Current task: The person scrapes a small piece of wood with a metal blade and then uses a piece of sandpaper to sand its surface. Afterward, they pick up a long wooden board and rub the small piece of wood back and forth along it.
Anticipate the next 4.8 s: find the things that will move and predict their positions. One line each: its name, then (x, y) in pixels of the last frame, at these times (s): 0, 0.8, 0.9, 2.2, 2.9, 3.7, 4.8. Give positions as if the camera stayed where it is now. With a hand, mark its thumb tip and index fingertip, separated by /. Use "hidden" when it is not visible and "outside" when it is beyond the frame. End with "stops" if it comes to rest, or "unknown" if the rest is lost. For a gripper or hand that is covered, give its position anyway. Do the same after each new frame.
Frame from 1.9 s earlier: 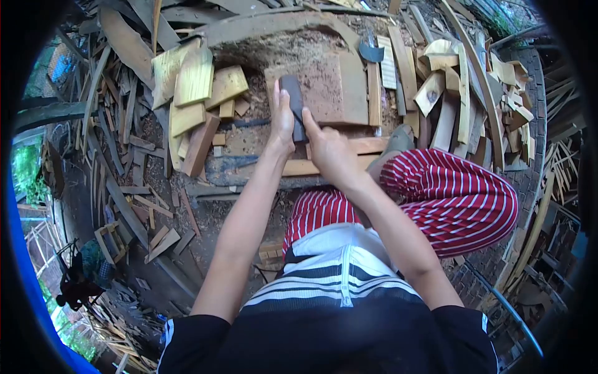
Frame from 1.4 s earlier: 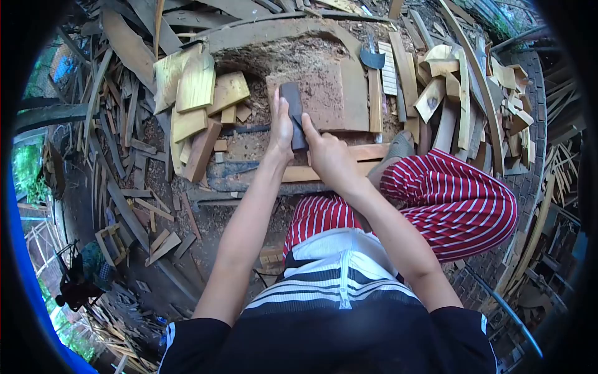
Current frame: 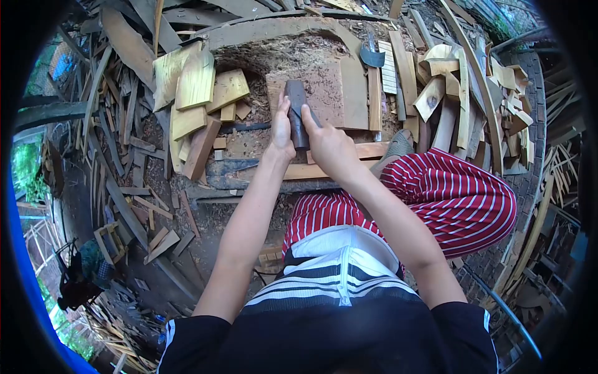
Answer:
dark brown wooden handle piece: (297, 113) (294, 113) (292, 112) (298, 115) (297, 114) (297, 124) (295, 135)
wooden-handled knife: (309, 122) (302, 121) (301, 122) (312, 112) (310, 127) (335, 131) (343, 130)
left hand: (284, 98)/(290, 86) (277, 98)/(302, 100) (277, 98)/(302, 100) (283, 98)/(290, 87) (284, 99)/(287, 87) (295, 104)/(305, 105) (298, 132)/(299, 140)
right hand: (316, 134)/(308, 108) (315, 138)/(307, 102) (314, 137)/(306, 105) (318, 132)/(310, 102) (318, 141)/(309, 113) (315, 82)/(316, 77) (311, 97)/(315, 79)

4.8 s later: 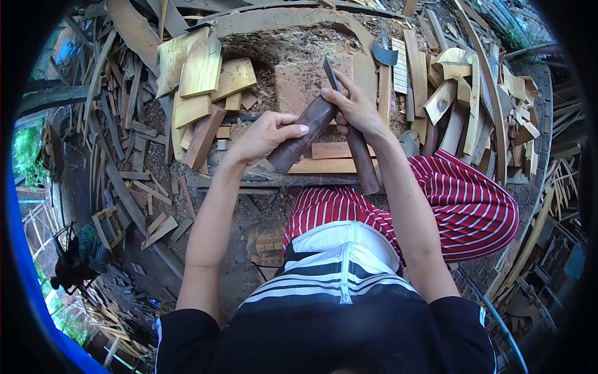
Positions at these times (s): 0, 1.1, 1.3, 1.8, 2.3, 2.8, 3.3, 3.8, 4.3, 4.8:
dark brown wooden handle piece: (304, 132) (298, 127) (298, 127) (294, 128) (302, 126) (299, 124) (288, 103) (289, 109) (279, 102) (283, 94)
wooden-handled knife: (351, 128) (340, 126) (341, 127) (344, 130) (341, 124) (339, 120) (393, 102) (390, 97) stops
blue-gray sandpaper sheet: (385, 55) (385, 55) (385, 55) (385, 55) (385, 55) (385, 55) (385, 55) (379, 52) (332, 30) (267, 87)
left hand: (307, 130)/(307, 137) (294, 119)/(304, 130) (297, 119)/(304, 132) (307, 119)/(291, 146) (307, 130)/(307, 132) (304, 122)/(305, 134) (274, 99)/(296, 97) (271, 111)/(299, 115) (284, 112)/(276, 107) (284, 109)/(274, 104)
right hand: (322, 94)/(327, 74) (303, 109)/(323, 70) (309, 101)/(322, 68) (309, 108)/(316, 65) (320, 96)/(320, 70) (311, 92)/(315, 67) (397, 83)/(415, 76) (378, 64)/(377, 48) (348, 49)/(340, 31) (272, 108)/(264, 87)

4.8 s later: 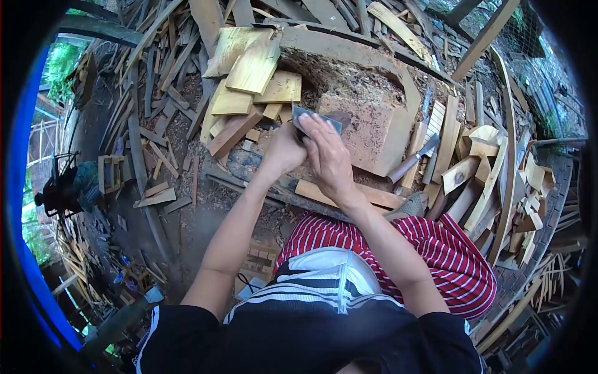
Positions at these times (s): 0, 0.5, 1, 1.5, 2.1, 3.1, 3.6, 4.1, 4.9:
dark brown wooden handle piece: (322, 126) (319, 133) (326, 135) (322, 139) (323, 138) (337, 130) (338, 127) (335, 139) (341, 134)
blue-gray sandpaper sheet: (314, 121) (339, 124) (345, 116) (345, 114) (348, 120) (332, 130) (333, 131) (352, 113) (334, 138)
left hand: (319, 141)/(311, 132) (324, 144)/(314, 131) (326, 149)/(316, 134) (331, 156)/(320, 136) (326, 152)/(323, 136) (328, 151)/(325, 136) (328, 150)/(324, 138) (332, 157)/(327, 124) (335, 156)/(325, 141)
right hand: (310, 138)/(310, 116) (329, 134)/(328, 119) (341, 125)/(340, 115) (346, 122)/(347, 113) (343, 134)/(341, 124) (327, 151)/(327, 133) (325, 150)/(324, 135) (354, 122)/(353, 116) (325, 157)/(325, 141)

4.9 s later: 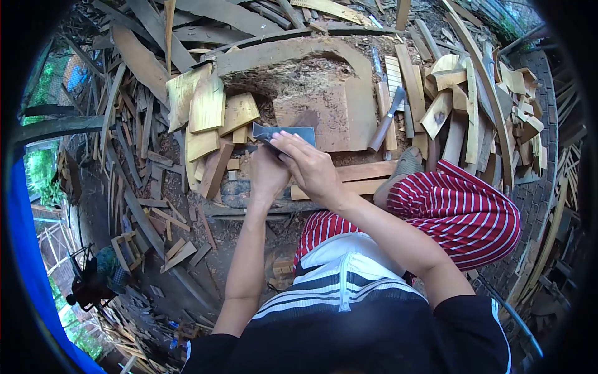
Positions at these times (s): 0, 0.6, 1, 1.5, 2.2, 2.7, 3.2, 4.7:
dark brown wooden handle piece: (297, 129) (297, 146) (300, 145) (298, 143) (294, 148) (300, 144) (294, 148) (300, 138)
blue-gray sandpaper sheet: (284, 136) (304, 130) (309, 113) (299, 137) (299, 132) (310, 117) (304, 119) (314, 101)
right hand: (286, 156)/(278, 142) (302, 143)/(298, 132) (306, 125)/(304, 114) (297, 150)/(293, 141) (299, 147)/(296, 135) (307, 127)/(306, 119) (302, 129)/(300, 119) (313, 110)/(315, 107)

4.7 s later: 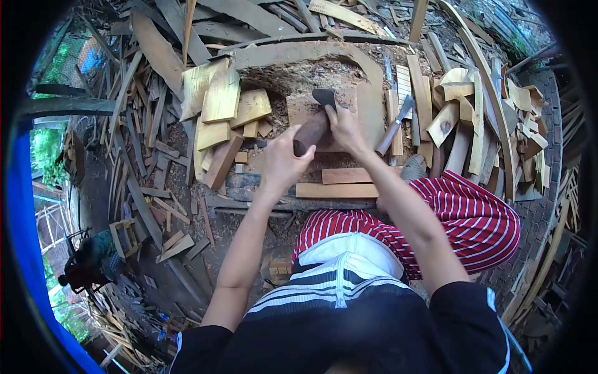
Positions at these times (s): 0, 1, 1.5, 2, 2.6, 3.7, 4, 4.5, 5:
blue-gray sandpaper sheet: (326, 100) (320, 102) (303, 125) (320, 99) (328, 101) (319, 123) (322, 120) (320, 118) (331, 106)
left hand: (308, 145)/(298, 125) (311, 138)/(297, 123) (305, 142)/(293, 127) (307, 136)/(294, 121) (299, 129)/(294, 125) (322, 148)/(310, 132) stops
right hand: (325, 108)/(327, 106) (320, 116)/(316, 107) (306, 145)/(295, 126) (318, 120)/(314, 109) (329, 113)/(329, 105) (321, 138)/(318, 123) (325, 137)/(323, 123) (318, 133)/(317, 119) (329, 115)/(329, 107)

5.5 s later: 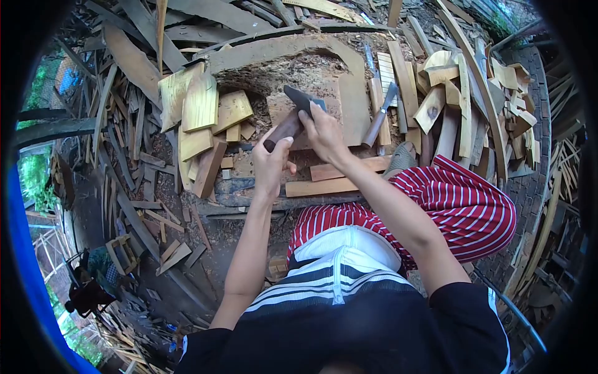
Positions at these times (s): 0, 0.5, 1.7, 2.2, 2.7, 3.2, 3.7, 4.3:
dark brown wooden handle piece: (285, 130) (284, 130) (272, 149) (274, 144) (258, 143) (263, 146) (258, 171) (275, 168)
blue-gray sandpaper sheet: (304, 101) (288, 119) (309, 106) stops
left hand: (288, 139)/(290, 136) (280, 135)/(284, 140) (245, 137)/(268, 129) (264, 132)/(273, 126) (231, 146)/(255, 127) (256, 144)/(245, 134) (228, 186)/(237, 166) (295, 196)/(288, 170)
right hand: (303, 115)/(304, 107) (294, 132)/(292, 121) (270, 170)/(274, 135) (284, 136)/(275, 128) (280, 133)/(269, 130) (289, 152)/(289, 127) (284, 161)/(286, 108) (277, 185)/(267, 142)

